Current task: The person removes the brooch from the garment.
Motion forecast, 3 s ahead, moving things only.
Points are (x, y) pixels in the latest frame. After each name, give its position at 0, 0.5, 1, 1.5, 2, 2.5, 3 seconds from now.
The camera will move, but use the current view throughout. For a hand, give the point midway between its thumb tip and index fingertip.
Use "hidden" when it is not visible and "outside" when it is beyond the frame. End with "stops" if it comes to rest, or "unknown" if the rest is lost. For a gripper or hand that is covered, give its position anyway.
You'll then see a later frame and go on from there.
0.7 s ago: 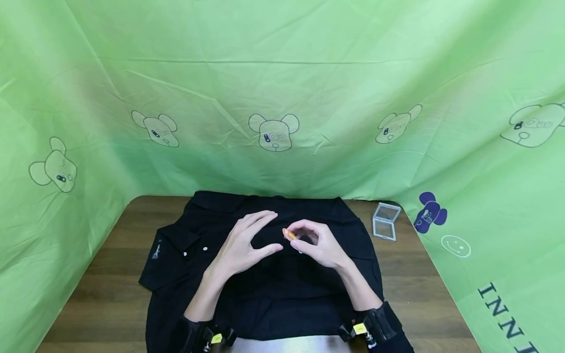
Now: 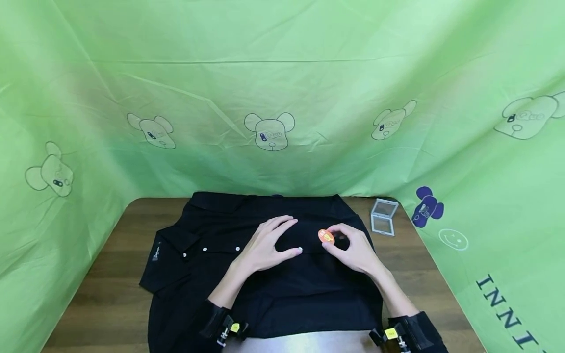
round orange brooch: (326, 236) (360, 228) (384, 223) stops
left hand: (305, 237) (326, 236) (345, 236) stops
right hand: (332, 241) (367, 231) (393, 225) stops

